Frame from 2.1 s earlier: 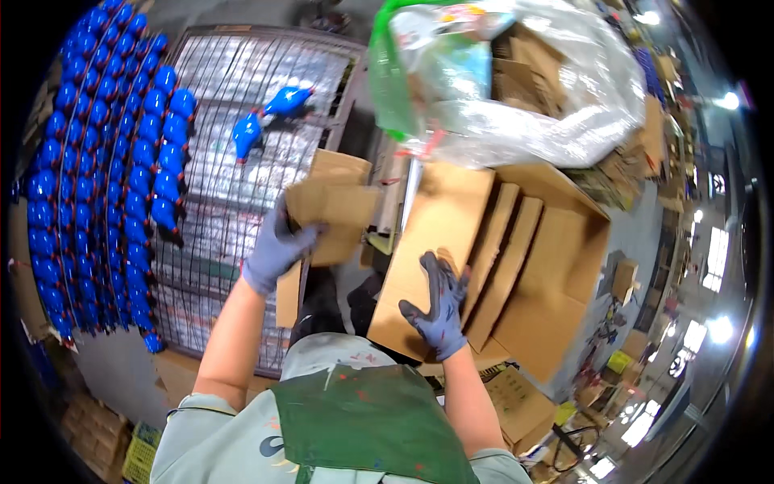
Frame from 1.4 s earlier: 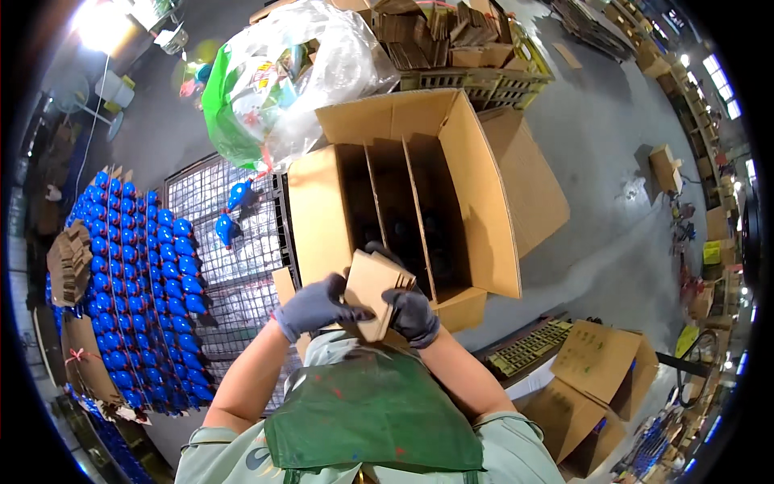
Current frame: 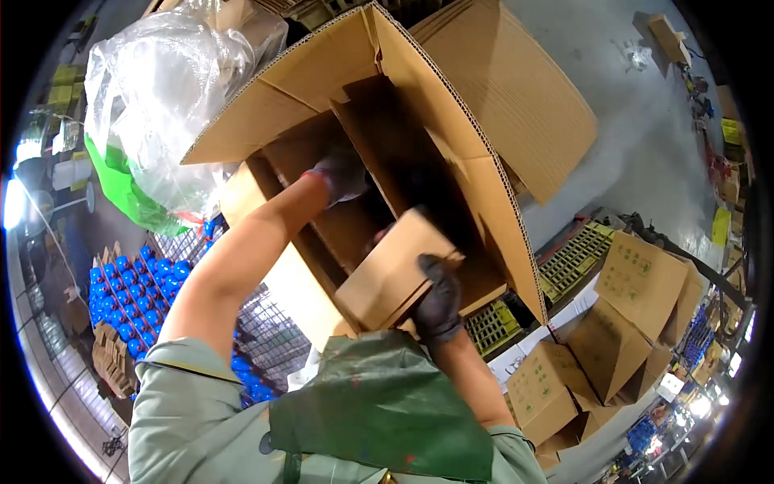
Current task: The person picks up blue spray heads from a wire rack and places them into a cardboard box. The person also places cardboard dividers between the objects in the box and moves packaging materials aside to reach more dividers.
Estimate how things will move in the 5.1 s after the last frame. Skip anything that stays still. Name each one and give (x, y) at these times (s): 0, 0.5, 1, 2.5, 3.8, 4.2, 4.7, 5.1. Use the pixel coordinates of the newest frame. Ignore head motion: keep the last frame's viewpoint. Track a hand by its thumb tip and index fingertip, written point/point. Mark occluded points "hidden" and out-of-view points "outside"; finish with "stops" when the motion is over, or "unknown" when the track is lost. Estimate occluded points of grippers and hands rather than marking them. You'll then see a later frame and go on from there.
stack of small cardboard dividers: (394, 272) (357, 284) (358, 276) (281, 305) stops
blue spray head: (212, 227) (212, 227) (212, 227) (212, 227) (212, 227) (215, 228) (220, 267) (345, 183)
left hand: (379, 176)/(376, 164) (398, 147)/(403, 138) (399, 162)/(407, 141) (215, 297)/(235, 289) (284, 290)/(284, 268) (225, 224)/(204, 227) (225, 291)/(246, 278) (377, 288)/(385, 265)
right hand: (423, 254)/(394, 233) (388, 251)/(366, 233) (387, 260)/(370, 245) (248, 284)/(239, 237) (329, 183)/(330, 173) (335, 179)/(333, 162) (331, 167)/(330, 149) (352, 146)/(326, 138)

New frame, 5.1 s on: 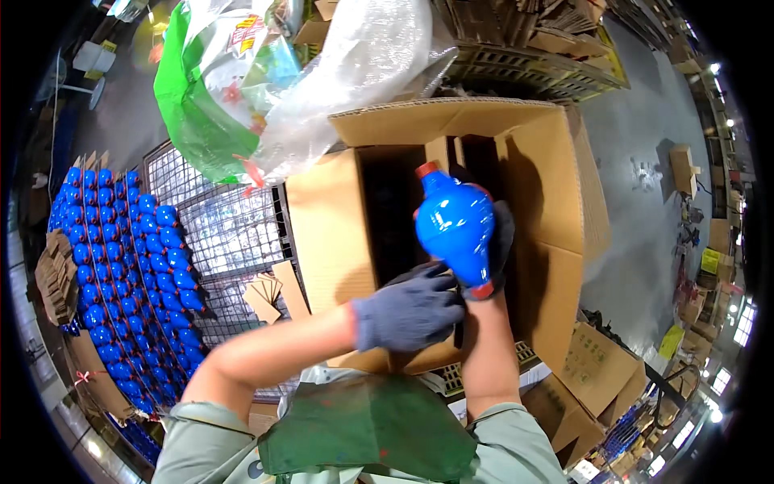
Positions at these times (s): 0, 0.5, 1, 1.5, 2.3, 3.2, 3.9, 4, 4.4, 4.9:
blue spray head: (456, 225) (462, 182) hidden hidden hidden hidden hidden hidden hidden hidden
blue spray head: (191, 300) (191, 300) (191, 300) (191, 300) (191, 300) (376, 286) (485, 193) (475, 176) hidden hidden
left hand: (441, 322)/(451, 304) (439, 235)/(443, 219) (412, 311)/(429, 284) (410, 311)/(423, 290) (219, 299)/(206, 313) (325, 351)/(338, 312) (479, 228)/(476, 217) (484, 227)/(480, 216) (478, 249)/(473, 239) (472, 303)/(479, 278)
right hand: (490, 203)/(448, 176) (443, 198)/(466, 165) (417, 187)/(419, 162) (429, 171)/(428, 157) (355, 251)/(358, 211) (349, 326)/(389, 243) (474, 214)/(486, 183) (464, 194)/(471, 167) (460, 196)/(457, 167) (454, 171)/(457, 156)

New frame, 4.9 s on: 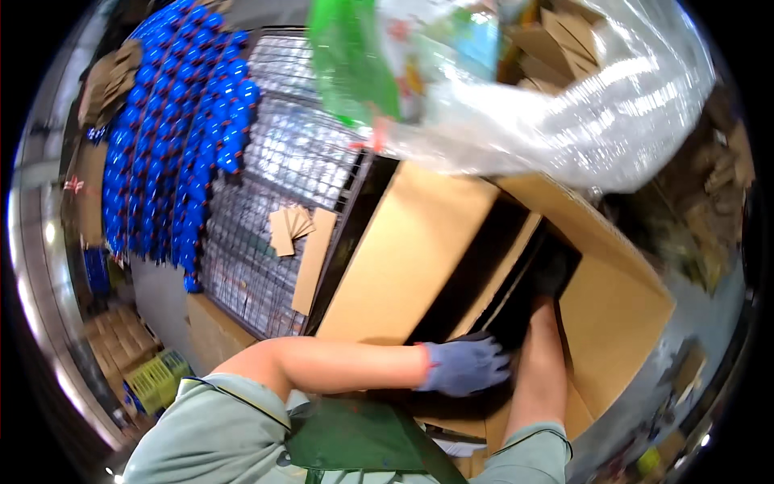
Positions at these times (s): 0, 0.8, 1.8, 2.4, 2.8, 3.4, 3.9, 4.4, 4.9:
blue spray head: (229, 161) (231, 161) (325, 164) (327, 162) (332, 161) (330, 159) (334, 160) (334, 163) (340, 167)
blue spray head: (235, 138) (235, 138) (294, 188) (317, 196) stops
blue spray head: (241, 115) (241, 115) (241, 115) (244, 119) (289, 197) stops
blue spray head: (247, 93) (247, 93) (247, 93) (247, 93) (247, 93) (303, 142) stops
pair of blue spray heads: hidden hidden hidden hidden hidden hidden (241, 89) (247, 159) (252, 227)
left hand: (477, 387)/(499, 370) (253, 177)/(255, 179) (297, 194)/(286, 168) (254, 124)/(237, 112) (277, 144)/(267, 135) (312, 150)/(311, 131) (243, 90)/(254, 89) (238, 178)/(240, 185) (260, 255)/(266, 260)
right hand: (538, 249)/(550, 237) (304, 235)/(314, 217) (343, 169)/(356, 164) (341, 170)/(353, 165) (342, 170)/(355, 163) (336, 168)/(346, 161) (337, 167)/(347, 159) stops

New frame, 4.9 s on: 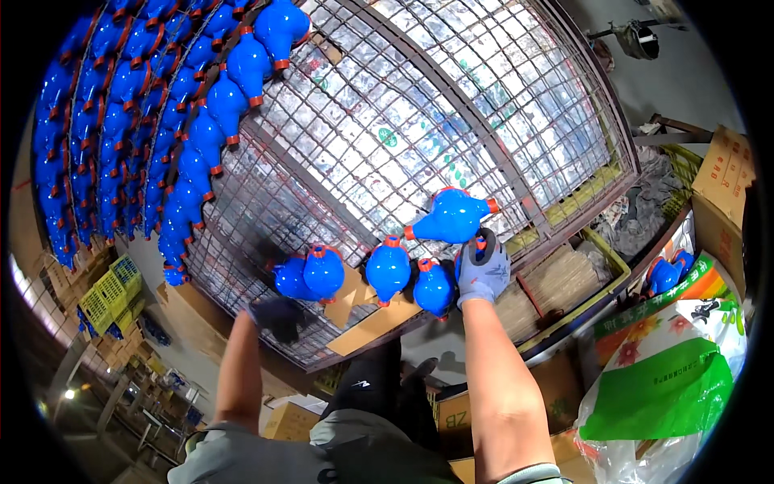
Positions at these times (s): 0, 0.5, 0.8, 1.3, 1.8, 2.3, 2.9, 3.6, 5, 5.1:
blue spray head: (433, 288) (433, 288) (433, 288) (433, 288) (433, 288) (433, 288) (433, 288) (433, 288) (417, 261) (421, 269)
pair of blue spray heads: (265, 46) (250, 45) (325, 176) (354, 222) stops
blue spray head: (226, 103) (226, 103) (226, 103) (222, 101) (301, 355) outside (494, 459) hidden hidden hidden
left hand: (303, 305)/(304, 300) (251, 59)/(276, 50) (320, 218)/(336, 208) (240, 110)/(207, 73) (285, 298)/(333, 288) outside outside/(448, 483) (479, 265)/(476, 221) (444, 266)/(415, 228) (446, 271)/(421, 235)
right hand: (470, 239)/(483, 231) (462, 237)/(475, 228) (466, 238)/(480, 230) (467, 236)/(481, 230) (481, 239)/(503, 220) outside (496, 436)/(510, 428) (502, 447)/(539, 449) (506, 434)/(507, 420) (507, 435)/(508, 422)

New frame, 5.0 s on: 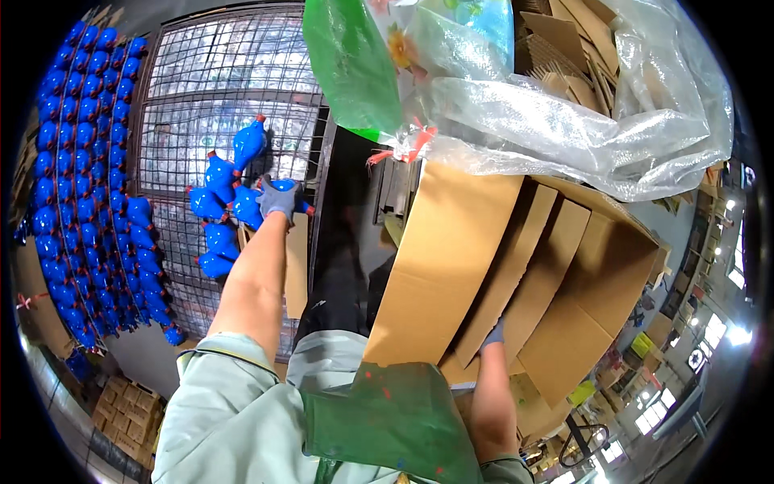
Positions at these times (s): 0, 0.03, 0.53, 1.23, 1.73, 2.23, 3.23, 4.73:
stack of small cardboard dividers: (244, 236) (244, 236) (244, 236) (244, 236) (261, 237) (273, 236) (467, 403) (499, 374)
blue spray head: (285, 195) (287, 196) (489, 362) hidden hidden hidden hidden hidden
left hand: (299, 182)/(269, 176) (294, 181)/(273, 176) (456, 387)/(480, 329) (463, 340)/(483, 325) (254, 244)/(241, 233) (273, 243)/(248, 229) (448, 397)/(460, 380) (521, 287)/(520, 280)
right hand: (508, 300)/(496, 285) (509, 300)/(498, 285) (476, 370)/(514, 336) (515, 262)/(499, 252) (465, 301)/(483, 271) (436, 289)/(438, 262) (437, 417)/(509, 353) (508, 368)/(501, 347)

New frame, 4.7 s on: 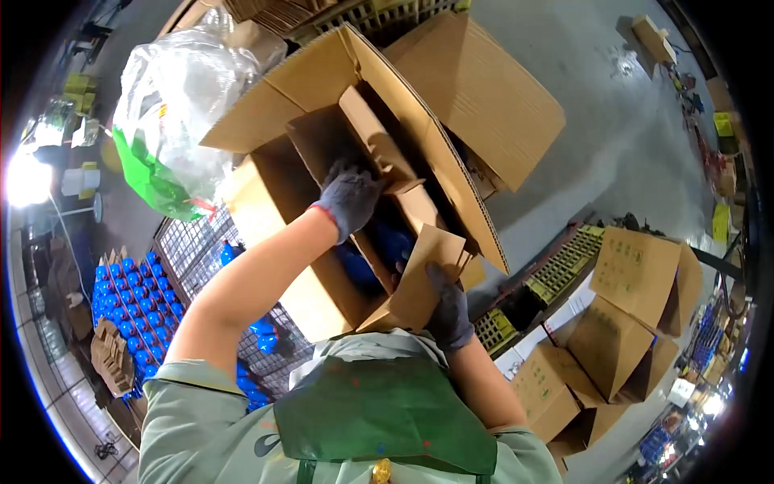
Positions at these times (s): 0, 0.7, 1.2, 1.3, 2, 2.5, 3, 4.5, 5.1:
stack of small cardboard dividers: (423, 278) (435, 279) (442, 306) (444, 302) (306, 317) (299, 317) (291, 316) stops
blue spray head: (259, 289) (259, 289) (259, 289) (259, 289) (259, 289) (248, 275) (343, 218) hidden hidden
blue spray head: (227, 253) (227, 253) (227, 253) (227, 253) (227, 253) (227, 253) (227, 253) (234, 256) (394, 189)
left hand: (367, 191)/(377, 186) (389, 227)/(384, 207) (428, 194)/(428, 185) (430, 207)/(431, 192) (299, 313)/(286, 313) (245, 290)/(258, 289) (363, 278)/(361, 251) (228, 275)/(239, 274) (382, 239)/(381, 222)
right hand: (433, 265)/(419, 252) (444, 289)/(443, 268) (438, 305)/(436, 284) (438, 306)/(441, 286) (289, 253)/(274, 231) (291, 249)/(280, 232) (400, 166)/(364, 153) (290, 231)/(286, 185) (436, 153)/(426, 117)

